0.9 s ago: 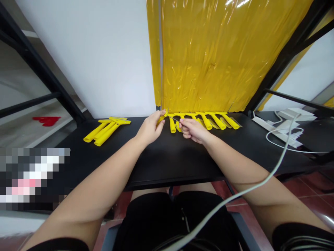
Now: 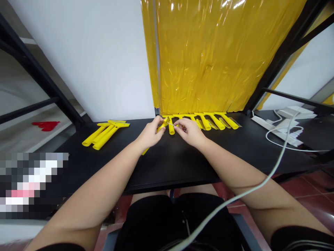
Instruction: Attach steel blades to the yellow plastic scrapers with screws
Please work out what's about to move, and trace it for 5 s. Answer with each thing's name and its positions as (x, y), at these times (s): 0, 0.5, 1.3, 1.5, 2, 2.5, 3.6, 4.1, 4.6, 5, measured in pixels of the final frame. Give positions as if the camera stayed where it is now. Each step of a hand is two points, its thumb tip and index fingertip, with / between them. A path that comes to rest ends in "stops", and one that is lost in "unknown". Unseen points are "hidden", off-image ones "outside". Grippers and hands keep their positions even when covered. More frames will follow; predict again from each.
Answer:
yellow plastic scraper: (155, 135) (154, 139) (152, 136) (152, 136) (145, 132) (144, 131) (121, 128) (118, 132) stops
small screwdriver: (180, 126) (181, 124) (178, 123) (178, 124) (181, 119) (181, 118) (181, 119) (183, 120) (199, 111) (197, 112)
left hand: (165, 129)/(165, 125) (165, 125)/(161, 122) (163, 124)/(160, 121) (163, 125)/(159, 121) (153, 118)/(150, 117) (151, 119)/(148, 117) (130, 127)/(132, 120) (126, 131)/(124, 125) (151, 126)/(152, 118) (169, 136)/(171, 132)
right hand: (175, 129)/(174, 128) (178, 124)/(176, 123) (176, 121)/(184, 130) (175, 122)/(183, 130) (182, 118)/(184, 125) (182, 118)/(185, 125) (181, 123)/(184, 124) (182, 124)/(184, 124) (194, 113)/(199, 111) (195, 117)/(197, 113)

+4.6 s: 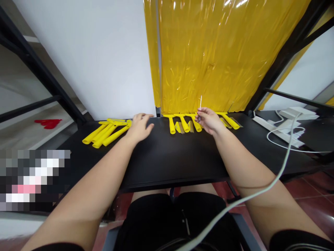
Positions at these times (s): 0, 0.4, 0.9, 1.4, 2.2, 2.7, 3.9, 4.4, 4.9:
small screwdriver: (200, 110) (199, 111) (193, 119) (192, 143) stops
yellow plastic scraper: (172, 124) (169, 124) (154, 136) (148, 139) (147, 137) (147, 136) stops
yellow plastic clamp plate: (177, 128) (177, 128) (177, 128) (177, 128) (174, 133) (176, 137) (172, 131) (173, 134) (171, 137)
steel blade: (182, 128) (182, 128) (182, 128) (182, 128) (182, 128) (182, 128) hidden (177, 127) (175, 131)
left hand: (152, 125)/(153, 117) (170, 135)/(172, 131) (163, 132)/(161, 131) (156, 134)/(155, 127) (155, 133)/(155, 125) (156, 132)/(154, 122) (156, 130)/(155, 122) stops
right hand: (195, 113)/(200, 110) (196, 116)/(198, 113) (191, 123)/(194, 123) (185, 139)/(186, 137) (177, 140)/(176, 140) (183, 140)/(182, 139) (179, 132)/(177, 133) (179, 132)/(178, 134) (177, 135)/(179, 136)

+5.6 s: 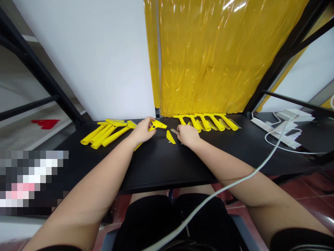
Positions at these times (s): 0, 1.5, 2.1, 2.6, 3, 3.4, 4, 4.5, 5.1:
yellow plastic scraper: (147, 135) (155, 130) (156, 132) stops
steel blade: (175, 132) (179, 125) (177, 128) (176, 129) (178, 130) (177, 125) (171, 130) stops
left hand: (155, 131)/(155, 122) (163, 128)/(164, 130) (164, 130)/(165, 131) (164, 131)/(165, 132) (164, 132)/(164, 133) (163, 132)/(164, 133) (166, 132)/(166, 129) (166, 132)/(168, 125) (166, 133)/(171, 127)
right hand: (179, 134)/(178, 132) (176, 123)/(179, 122) (174, 129)/(179, 127) (174, 130)/(176, 124) (176, 130)/(179, 119) (179, 125)/(190, 124) (172, 132)/(174, 131) stops

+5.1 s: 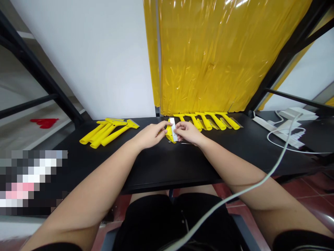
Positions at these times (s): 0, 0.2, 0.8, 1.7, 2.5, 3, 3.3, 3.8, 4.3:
yellow plastic clamp plate: (171, 138) (171, 138) (171, 138) hidden (181, 128) (179, 128) (182, 127) (172, 133) (171, 132)
steel blade: (173, 130) (174, 130) (174, 130) (164, 128) (166, 130) (169, 132) (170, 132) (174, 135) (174, 132)
left hand: (166, 132)/(172, 126) (167, 136)/(174, 127) (167, 136)/(174, 126) (159, 134)/(164, 127) (161, 136)/(166, 130) (162, 137)/(167, 130) (163, 137)/(166, 128) (166, 139)/(171, 130) (166, 138)/(169, 134)
right hand: (172, 132)/(175, 130) (170, 132)/(174, 131) (169, 134)/(176, 131) (174, 136)/(173, 135) (181, 130)/(177, 126) (180, 124)/(186, 121) (183, 124)/(185, 120) (170, 130)/(176, 126) (174, 128)/(177, 126)

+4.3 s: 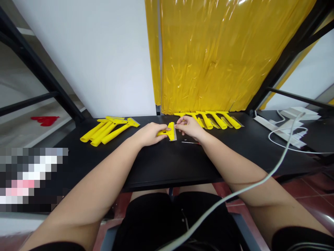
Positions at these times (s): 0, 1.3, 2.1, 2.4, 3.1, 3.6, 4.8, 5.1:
yellow plastic scraper: (160, 133) (158, 131) (153, 129) (155, 130) (158, 131) (155, 131) stops
yellow plastic clamp plate: (171, 131) (174, 128) (167, 124) (170, 127) (175, 129) (172, 129) stops
steel blade: (175, 131) (178, 128) (171, 124) (174, 127) (178, 129) (175, 129) (176, 126) (174, 126)
left hand: (167, 137)/(169, 132) (169, 133)/(175, 133) (163, 129)/(166, 128) (166, 132)/(169, 131) (170, 134)/(173, 133) (167, 133)/(171, 133) (168, 130)/(171, 130) (166, 130)/(170, 130)
right hand: (174, 127)/(177, 124) (174, 126)/(177, 127) (174, 139)/(172, 141) (175, 125)/(176, 125) (180, 121)/(183, 118) (190, 135)/(188, 136) (176, 128)/(180, 128) (187, 141)/(185, 141)

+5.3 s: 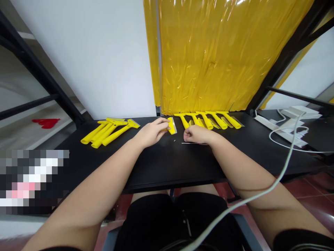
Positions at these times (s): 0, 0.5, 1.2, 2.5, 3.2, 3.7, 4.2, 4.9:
small screwdriver: (195, 144) (195, 144) (195, 144) (182, 133) (180, 123) (182, 120) stops
yellow plastic scraper: (156, 130) (154, 134) (158, 137) (153, 135) stops
yellow plastic clamp plate: (171, 126) (165, 115) (170, 119) (164, 119) (163, 116) stops
steel blade: (174, 125) (166, 110) (171, 114) (165, 115) (165, 113) stops
small screw: (185, 140) (180, 119) (176, 123) (169, 122) (168, 118) stops
left hand: (166, 131)/(168, 131) (166, 121)/(157, 118) (170, 125)/(164, 121) (165, 123)/(157, 119) (167, 122)/(158, 119) stops
right hand: (188, 140)/(186, 142) (179, 120)/(181, 121) (177, 124)/(179, 122) (180, 135)/(183, 135) (180, 125)/(182, 124) (181, 119)/(184, 123) (184, 117)/(184, 126) (180, 121)/(182, 124)

